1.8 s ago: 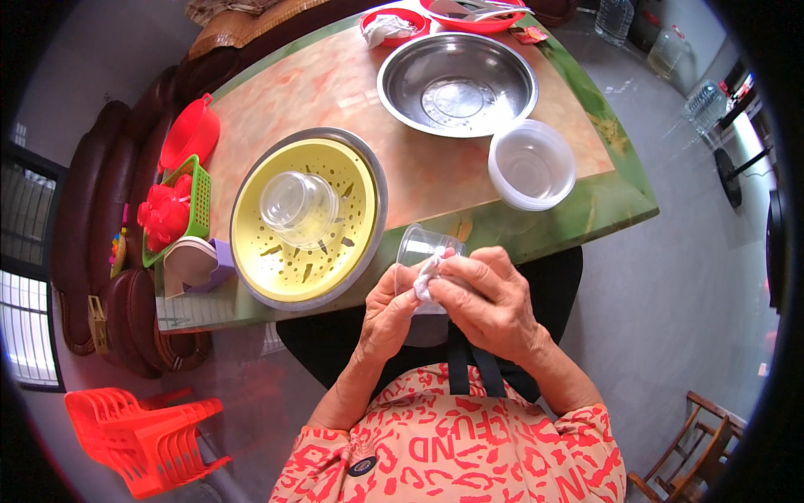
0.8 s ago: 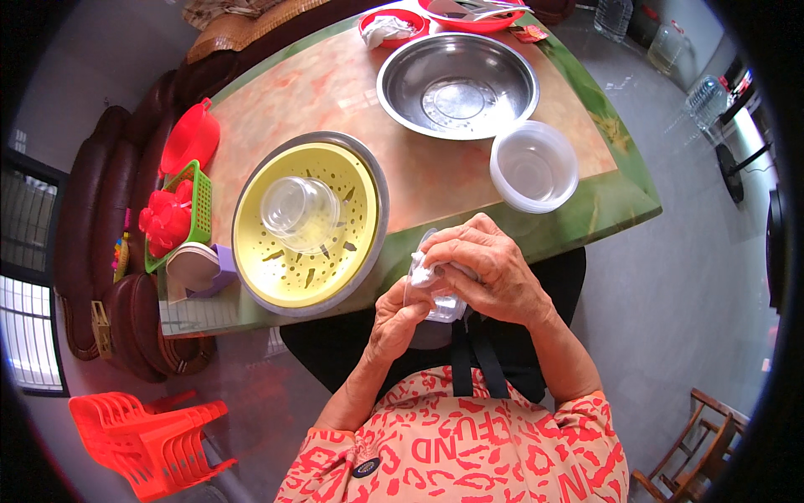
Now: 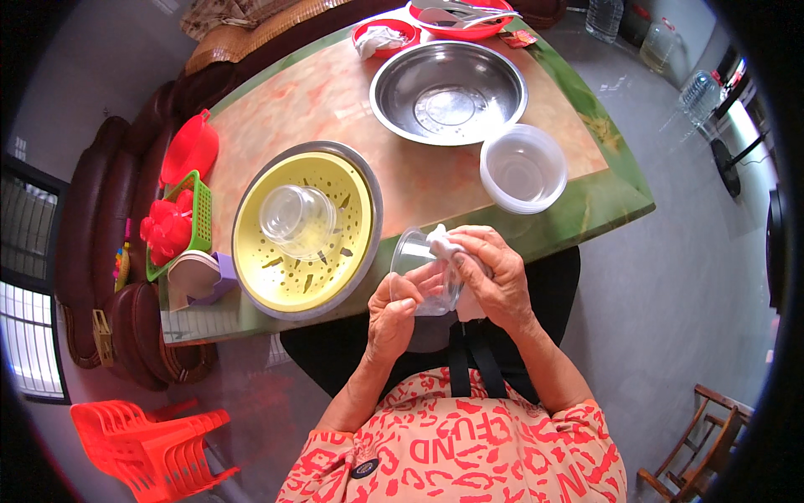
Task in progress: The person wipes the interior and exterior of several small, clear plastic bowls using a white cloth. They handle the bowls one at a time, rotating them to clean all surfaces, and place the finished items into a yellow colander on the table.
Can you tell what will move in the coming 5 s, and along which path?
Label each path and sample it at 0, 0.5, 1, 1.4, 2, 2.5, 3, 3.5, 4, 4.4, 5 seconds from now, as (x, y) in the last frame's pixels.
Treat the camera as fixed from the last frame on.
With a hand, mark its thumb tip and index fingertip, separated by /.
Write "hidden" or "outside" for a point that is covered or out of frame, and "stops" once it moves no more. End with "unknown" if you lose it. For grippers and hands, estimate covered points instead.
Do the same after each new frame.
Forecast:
clear plastic bowl: (425, 272) (427, 278) (429, 269) (433, 285) (423, 275) (426, 279) (430, 293) (428, 292) (412, 283) (424, 283) (428, 285)
white cloth: (446, 249) (431, 267) (423, 290) (459, 266) (433, 258) (434, 284) (468, 272) (438, 264) (463, 284) (468, 269) (468, 284)
left hand: (412, 302)/(418, 295) (419, 302)/(426, 296) (421, 310)/(427, 281) (420, 323)/(431, 319) (410, 314)/(414, 308) (400, 321)/(410, 313) (398, 330)/(411, 330) (402, 328)/(414, 325) (361, 309)/(371, 300) (371, 298)/(379, 297) (377, 295)/(387, 294)
right hand: (456, 260)/(450, 240) (449, 281)/(443, 269) (426, 314)/(423, 294) (455, 256)/(442, 241) (452, 292)/(444, 253) (453, 311)/(440, 278) (466, 260)/(453, 248) (445, 288)/(442, 263) (470, 276)/(450, 248) (475, 283)/(467, 251) (477, 305)/(471, 273)

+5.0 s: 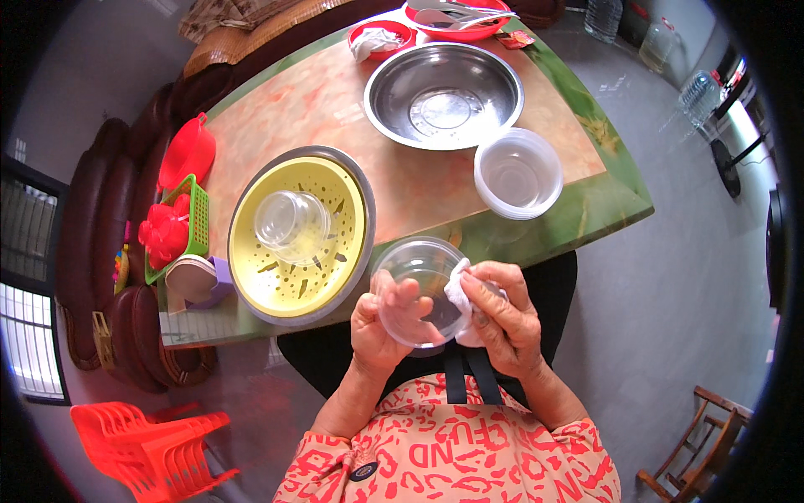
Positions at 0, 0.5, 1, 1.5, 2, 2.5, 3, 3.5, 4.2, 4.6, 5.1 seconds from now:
clear plastic bowl: (421, 292) (424, 270) (428, 264) (429, 263) (440, 274) (442, 279) (446, 296) (446, 300) (435, 309) (439, 304) (443, 320)
white cloth: (460, 292) (435, 291) (427, 262) (448, 300) (485, 308) (479, 312) (468, 287) (450, 295) (487, 303) (500, 260) (458, 266)
left hand: (369, 302)/(379, 300) (392, 287)/(400, 283) (401, 280)/(431, 274) (377, 264)/(408, 261) (393, 266)/(390, 232) (466, 321)/(414, 248) (472, 333)/(431, 262) (471, 336)/(436, 267) (458, 350)/(420, 266) (454, 340)/(414, 263) (459, 370)/(424, 271)
right hand: (469, 313)/(462, 281) (451, 320)/(432, 295) (447, 282)/(437, 253) (452, 309)/(444, 300) (503, 269)/(489, 259) (490, 287)/(486, 269) (479, 297)/(478, 282) (464, 322)/(452, 292) (489, 310)/(482, 273) (485, 275)/(506, 231) (466, 271)/(443, 243)

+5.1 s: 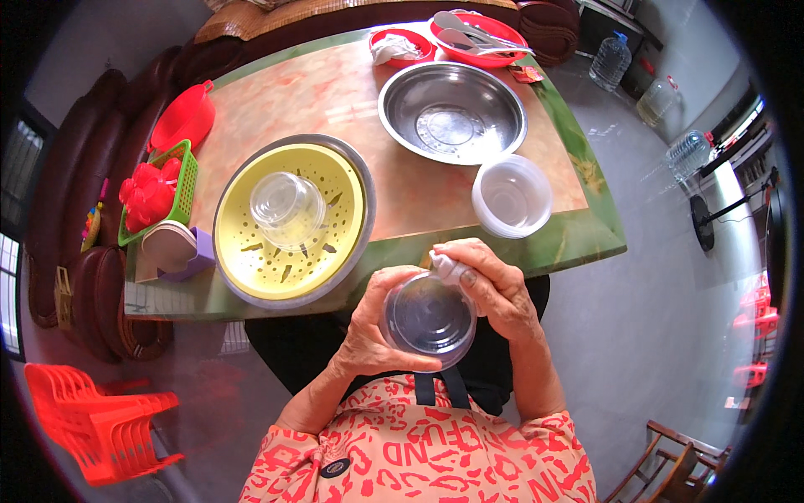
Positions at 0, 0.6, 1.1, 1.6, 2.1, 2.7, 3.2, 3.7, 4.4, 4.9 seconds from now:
clear plastic bowl: (428, 319) (430, 303) (444, 309) (373, 278) (282, 193) (283, 206) (276, 202) stops
white cloth: (452, 269) (452, 282) (485, 274) (450, 306) (414, 290) (417, 284) (460, 302) (512, 300) (514, 273) (509, 271)
clear plastic bowl: (511, 194) (511, 194) (511, 194) (511, 194) (511, 194) (511, 194) (511, 194) (511, 194) (506, 195) (479, 205)
stack of clear plastic bowls: (511, 199) (511, 199) (511, 199) (511, 199) (511, 199) (511, 199) (511, 199) (511, 199) (504, 199) (477, 209)
left hand: (439, 368)/(418, 270) (449, 337)/(427, 266) (460, 351)/(432, 267) (397, 319)/(332, 234) (305, 210)/(247, 174) (296, 223)/(252, 180) (286, 214)/(232, 172) (485, 237)/(501, 214) (491, 245)/(498, 233) (474, 257)/(476, 242)
right hand: (459, 274)/(441, 246) (441, 334)/(425, 317) (496, 268)/(484, 246) (465, 306)/(455, 280) (427, 286)/(415, 262) (428, 283)/(420, 260) (467, 305)/(463, 281) (514, 302)/(514, 280) (516, 273)/(515, 253) (509, 273)/(512, 234)

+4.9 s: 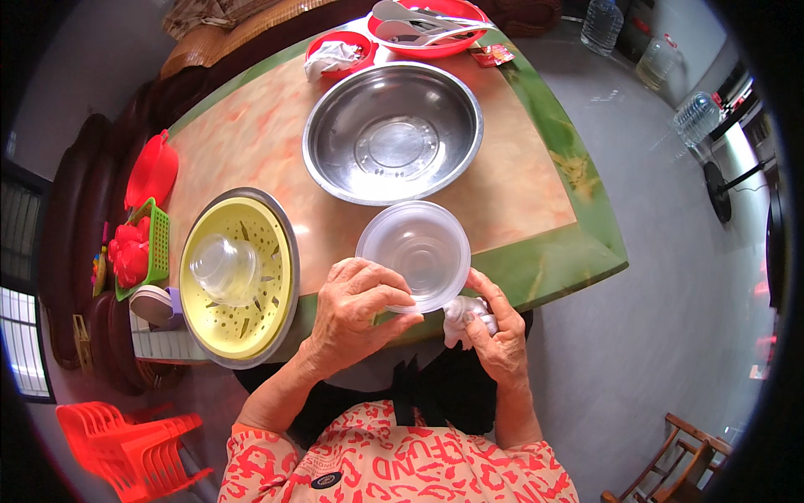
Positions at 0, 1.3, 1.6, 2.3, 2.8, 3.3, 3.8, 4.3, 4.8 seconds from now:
white cloth: (466, 319) (393, 369) (374, 376) (351, 364) (353, 344) (334, 389) (331, 361) (317, 347) (318, 367)
clear plastic bowl: (413, 255) (341, 359) (311, 366) (331, 364) (337, 369) (343, 375) (342, 371) (342, 362) (342, 362)
left hand: (413, 315)/(409, 302) (321, 422)/(267, 327) (268, 393)/(288, 306) (290, 367)/(326, 306) (302, 367)/(338, 310) (298, 367)/(350, 318) (271, 352)/(342, 313) (275, 344)/(343, 315) (275, 340)/(343, 311)
right hand: (467, 321)/(470, 274) (381, 356)/(387, 335) (363, 368)/(371, 341) (364, 385)/(348, 367) (362, 365)/(344, 342) (340, 397)/(332, 386) (340, 383)/(326, 362) (328, 371)/(316, 343) (323, 380)/(303, 355)

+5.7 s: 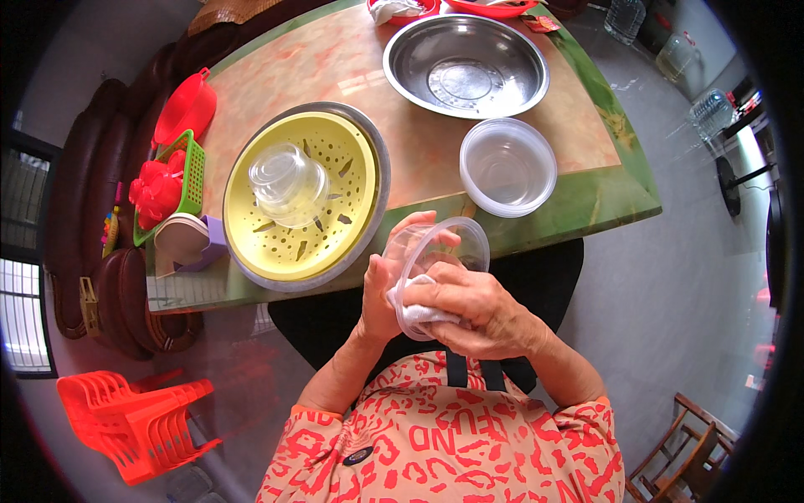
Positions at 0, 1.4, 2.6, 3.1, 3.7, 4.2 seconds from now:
white cloth: (418, 302) (429, 302) (449, 237) (461, 247) (443, 261) (451, 252)
clear plastic bowl: (437, 275) (431, 261) (437, 266) stops
left hand: (363, 249)/(433, 216) (392, 272)/(412, 219) (383, 253)/(420, 217) (386, 249)/(423, 223) (393, 252)/(429, 228) (386, 246)/(432, 230)
right hand: (429, 324)/(407, 299) (443, 327)/(428, 295) (453, 265)/(433, 236) (476, 278)/(462, 243) (453, 294)/(444, 283) (452, 288)/(455, 257)

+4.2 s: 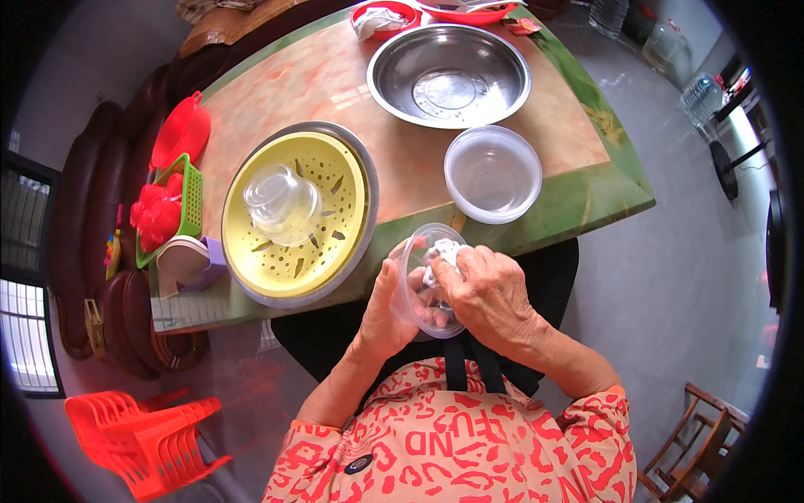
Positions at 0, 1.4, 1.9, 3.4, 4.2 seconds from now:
white cloth: (442, 262) (422, 279) (406, 289) (428, 295) (502, 252)
clear plastic bowl: (431, 280) (439, 283) (437, 281) (415, 261) (439, 271)
left hand: (377, 260)/(423, 241) (395, 275)/(425, 232) (373, 292)/(413, 224) (381, 279)/(376, 217) (440, 338)/(386, 302)
right hand: (446, 296)/(446, 266) (424, 311)/(417, 299) (412, 294)/(395, 268) (437, 317)/(428, 294) (492, 260)/(505, 230)

